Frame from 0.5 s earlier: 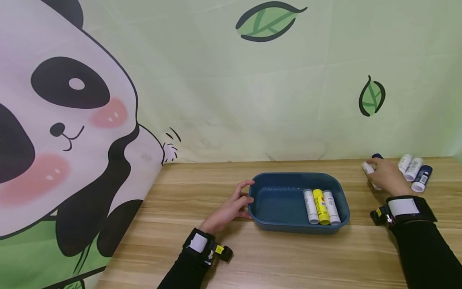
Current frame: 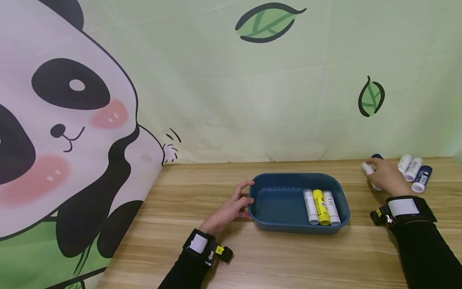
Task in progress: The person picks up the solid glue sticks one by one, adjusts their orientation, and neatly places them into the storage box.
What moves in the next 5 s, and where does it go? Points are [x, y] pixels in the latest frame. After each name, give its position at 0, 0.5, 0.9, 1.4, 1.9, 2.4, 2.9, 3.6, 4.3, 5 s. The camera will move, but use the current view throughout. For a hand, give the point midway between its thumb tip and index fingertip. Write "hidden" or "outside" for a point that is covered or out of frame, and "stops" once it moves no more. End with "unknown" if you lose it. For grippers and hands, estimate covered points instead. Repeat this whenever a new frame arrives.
white glue stick: [372, 175] [369, 173] [367, 171] [365, 166] [363, 163] [358, 162] [354, 162] [340, 166] [332, 169] [323, 177]

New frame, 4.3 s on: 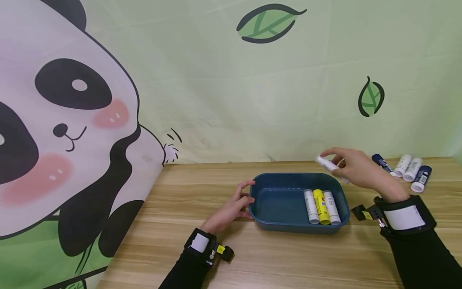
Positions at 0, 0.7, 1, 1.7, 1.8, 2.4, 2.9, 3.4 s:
white glue stick: [332, 169] [323, 177] [317, 181] [313, 187] [313, 187] [311, 194] [309, 201] [306, 204]
right hand: [315, 162] [306, 170] [301, 175] [296, 184] [295, 184] [292, 187] [290, 193] [292, 197]

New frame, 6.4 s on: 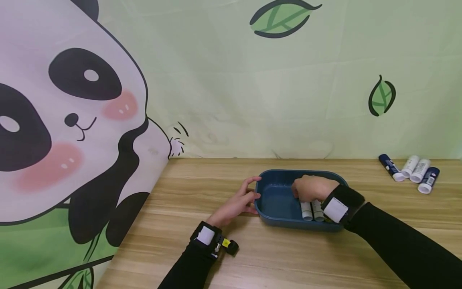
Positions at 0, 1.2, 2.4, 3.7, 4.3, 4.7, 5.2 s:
right hand: [291, 194] [291, 181] [306, 165] [344, 148] [366, 146] [374, 144] [375, 147]

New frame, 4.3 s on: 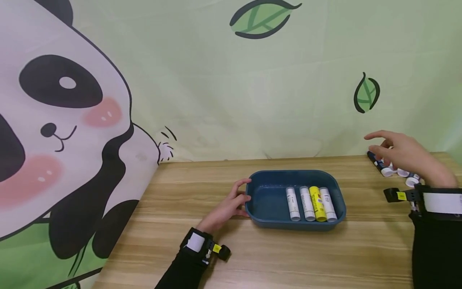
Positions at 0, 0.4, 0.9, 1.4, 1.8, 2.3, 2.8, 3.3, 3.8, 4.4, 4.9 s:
dark blue glue stick: [380, 164] [380, 164] [380, 164] [380, 164] [380, 164] [376, 162] [373, 164] [372, 164] [371, 169] [372, 170] [369, 166]
right hand: [353, 143] [361, 141] [363, 144] [360, 152] [358, 152] [354, 156] [353, 158] [358, 163] [355, 166] [353, 167] [351, 161]

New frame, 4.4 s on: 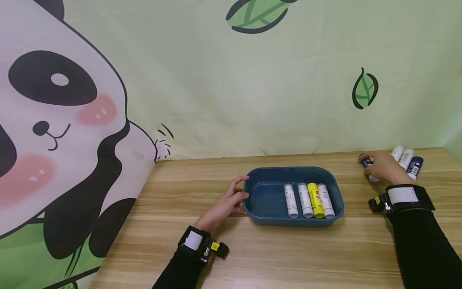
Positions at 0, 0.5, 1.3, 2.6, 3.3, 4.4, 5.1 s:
dark blue glue stick: [370, 167] [367, 163] [364, 158] [362, 147] [359, 143] [341, 145] [326, 152]
right hand: [350, 164] [348, 158] [346, 153] [343, 143] [340, 139] [322, 144] [309, 150]

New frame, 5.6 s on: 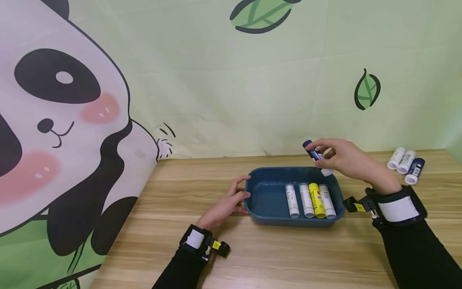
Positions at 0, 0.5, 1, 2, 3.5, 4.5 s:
dark blue glue stick: [318, 157] [310, 163] [299, 181] [286, 199] [288, 205] [286, 205]
right hand: [302, 156] [294, 161] [281, 177] [269, 192] [275, 195] [273, 195]

